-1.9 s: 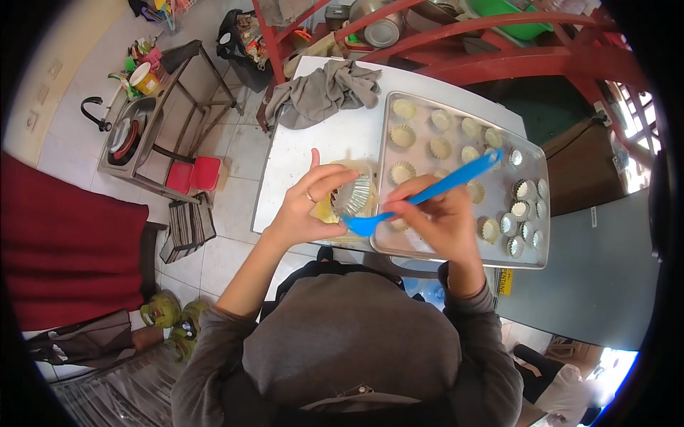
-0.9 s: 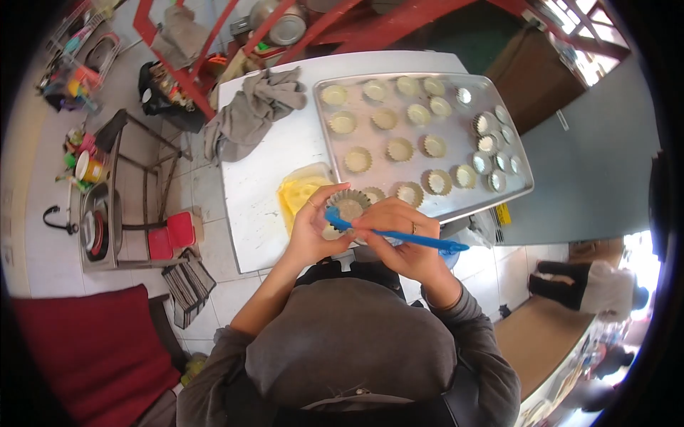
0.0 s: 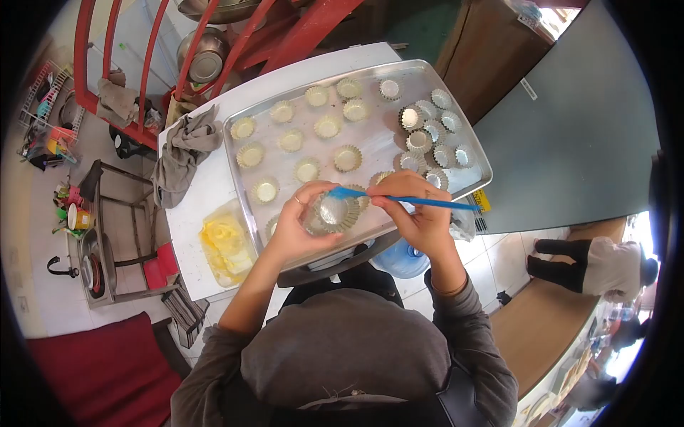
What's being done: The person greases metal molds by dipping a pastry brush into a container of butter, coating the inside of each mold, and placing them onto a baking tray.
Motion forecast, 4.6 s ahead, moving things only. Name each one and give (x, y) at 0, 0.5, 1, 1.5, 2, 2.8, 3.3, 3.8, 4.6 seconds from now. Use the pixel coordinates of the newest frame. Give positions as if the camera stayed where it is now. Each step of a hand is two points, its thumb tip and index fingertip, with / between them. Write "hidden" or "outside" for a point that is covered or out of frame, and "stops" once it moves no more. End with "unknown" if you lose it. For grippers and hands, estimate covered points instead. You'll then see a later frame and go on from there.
blue pastry brush: (404, 200) (382, 197) (337, 215) (384, 218) (488, 156) (503, 171) (506, 180) (389, 145) (200, 234)
fluted metal tart mold: (336, 209) (329, 210) (302, 219) (343, 201) (373, 137) stops
fluted metal tart mold: (409, 163) (409, 163) (409, 163) (409, 163) (409, 163) (414, 164) (415, 165) (178, 272) (199, 265)
left hand: (340, 236)/(337, 189) (335, 233)/(319, 191) (310, 242)/(289, 202) (348, 225)/(334, 184) (383, 158)/(377, 120) (417, 175)/(411, 147) (415, 181)/(407, 152) (189, 276)/(165, 266) (205, 278)/(181, 263)
right hand: (374, 205)/(375, 196) (354, 214)/(349, 206) (320, 227)/(310, 220) (367, 219)/(363, 207) (476, 156)/(477, 143) (497, 169)/(498, 159) (503, 176)/(503, 166) (384, 146)/(380, 136) (193, 244)/(199, 240)

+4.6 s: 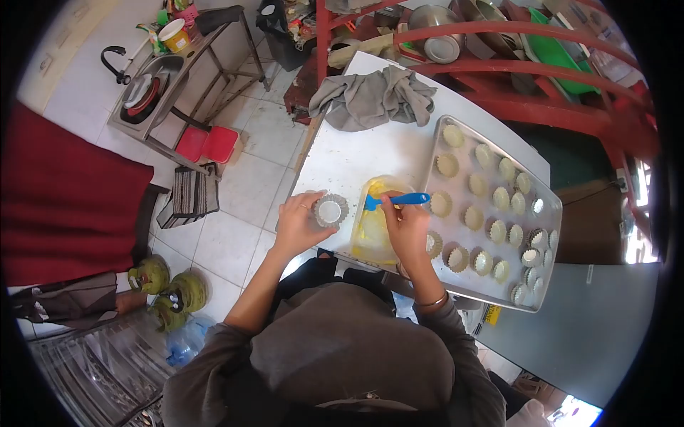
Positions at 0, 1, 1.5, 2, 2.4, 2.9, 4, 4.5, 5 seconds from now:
blue pastry brush: (397, 200) (443, 213) (430, 246) (429, 250) (450, 232) (459, 216) (411, 211) (403, 217) (398, 243)
fluted metal tart mold: (330, 210) (361, 204) (383, 205) (380, 202) (379, 200) (343, 182) (320, 202) (343, 226) (354, 214)
left hand: (332, 229)/(324, 196) (362, 228)/(362, 183) (381, 230)/(387, 184) (380, 228)/(380, 181) (385, 221)/(380, 176) (354, 204)/(339, 163) (326, 219)/(314, 187) (350, 248)/(341, 202) (357, 238)/(349, 197)
right hand: (380, 201)/(384, 201) (432, 211)/(428, 208) (410, 241)/(414, 228) (410, 240)/(414, 230) (423, 220)/(430, 211) (429, 213)/(429, 206) (413, 206)/(409, 206) (387, 216)/(391, 210) (372, 235)/(377, 226)

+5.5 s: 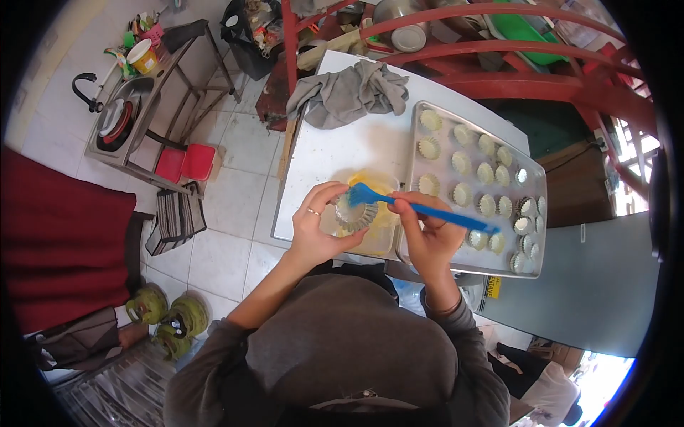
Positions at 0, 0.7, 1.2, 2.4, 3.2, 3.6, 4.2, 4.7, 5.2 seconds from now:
blue pastry brush: (423, 209) (413, 219) (412, 252) (488, 218) (490, 215) (509, 222) (513, 236) (492, 240) (522, 212)
fluted metal tart mold: (354, 210) (354, 202) (373, 202) (421, 202) (427, 230) (423, 226) (422, 226) (419, 234) (417, 222)
left hand: (360, 227)/(344, 187) (364, 219)/(347, 183) (378, 221)/(363, 181) (418, 217)/(421, 184) (421, 257)/(431, 208) (428, 252)/(421, 202) (422, 251)/(419, 205) (419, 260)/(422, 210) (423, 252)/(417, 198)
right hand: (389, 212)/(392, 204) (390, 219)/(395, 209) (404, 231)/(410, 222) (469, 213)/(477, 205) (481, 232)/(477, 225) (476, 227)/(483, 222) (481, 233)/(492, 230) (467, 236)/(474, 233) (494, 216)/(505, 212)

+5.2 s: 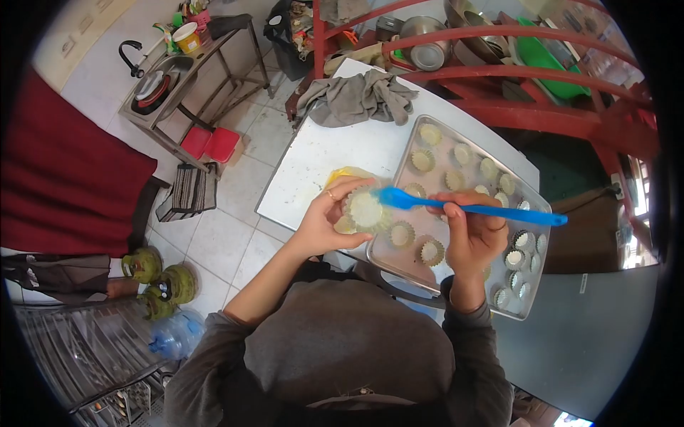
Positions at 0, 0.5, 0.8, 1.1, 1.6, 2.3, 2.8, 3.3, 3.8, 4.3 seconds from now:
blue pastry brush: (472, 208) (446, 211) (444, 208) (436, 206) (437, 206) (452, 190) (463, 209) (446, 209) (442, 203) (448, 198)
fluted metal tart mold: (367, 208) (372, 206) (370, 204) (377, 202) (379, 201) (383, 198) (379, 198) (381, 200) (385, 204) (384, 207)
left hand: (369, 240)/(370, 185) (376, 227)/(369, 180) (375, 222)/(369, 178) (376, 221)/(375, 180) (377, 220)/(380, 182) (377, 223)/(394, 181) (374, 218)/(392, 176) (373, 224)/(387, 185) (374, 223)/(389, 186) (376, 224)/(390, 190)
right hand: (438, 208)/(449, 204) (414, 211)/(420, 204) (414, 210)/(419, 201) (413, 209)/(418, 199) (420, 206)/(422, 200) (423, 198)/(427, 191) (424, 211)/(430, 205) (420, 212)/(427, 204) (419, 207)/(425, 200) (420, 204)/(426, 196)

